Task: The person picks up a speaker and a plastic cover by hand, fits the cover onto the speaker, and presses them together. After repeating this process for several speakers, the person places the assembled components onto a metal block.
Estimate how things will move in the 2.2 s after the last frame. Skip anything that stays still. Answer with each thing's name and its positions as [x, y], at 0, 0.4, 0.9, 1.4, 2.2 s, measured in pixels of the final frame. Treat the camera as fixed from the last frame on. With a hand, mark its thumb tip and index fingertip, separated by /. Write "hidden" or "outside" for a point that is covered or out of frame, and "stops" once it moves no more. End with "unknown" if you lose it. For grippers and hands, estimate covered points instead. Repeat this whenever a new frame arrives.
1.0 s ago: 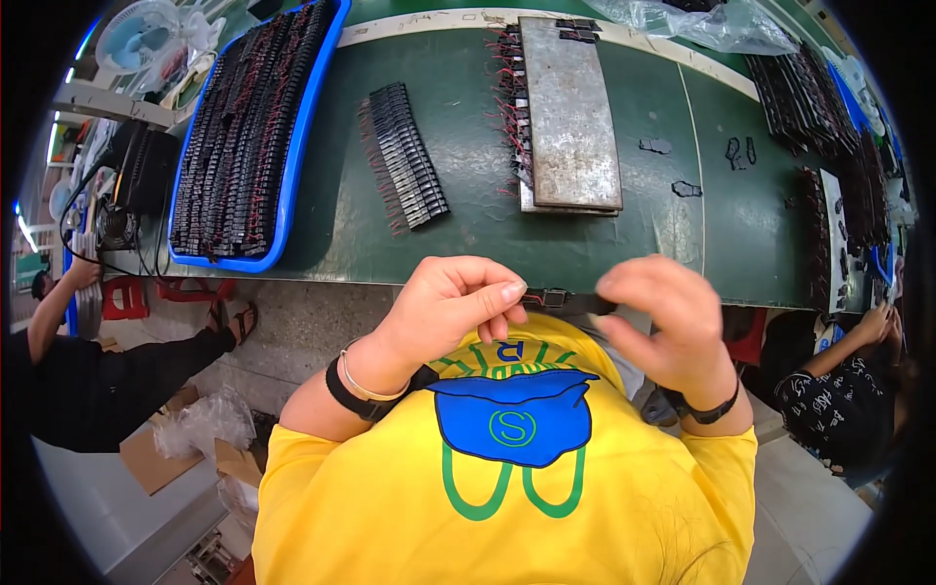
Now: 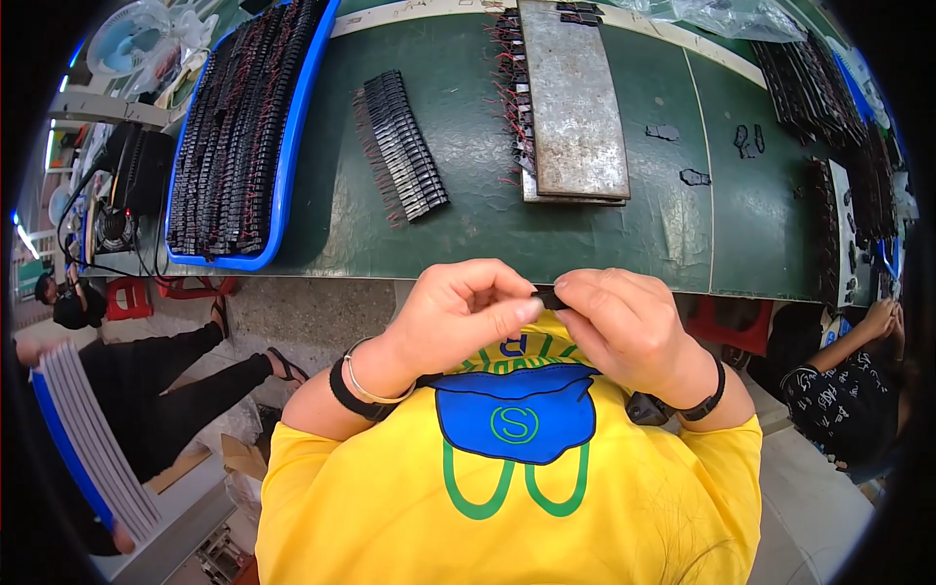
small black speaker with red wires: [544, 298] [545, 305] [543, 314] [539, 306] [431, 222]
left hand: [529, 311]/[536, 300] [525, 318]/[520, 300] [529, 321]/[527, 305] [523, 315]/[526, 295] [426, 233]/[420, 223]
right hand: [570, 312]/[569, 291] [565, 319]/[568, 285] [562, 321]/[567, 305] [553, 315]/[561, 301] [660, 110]/[662, 94]

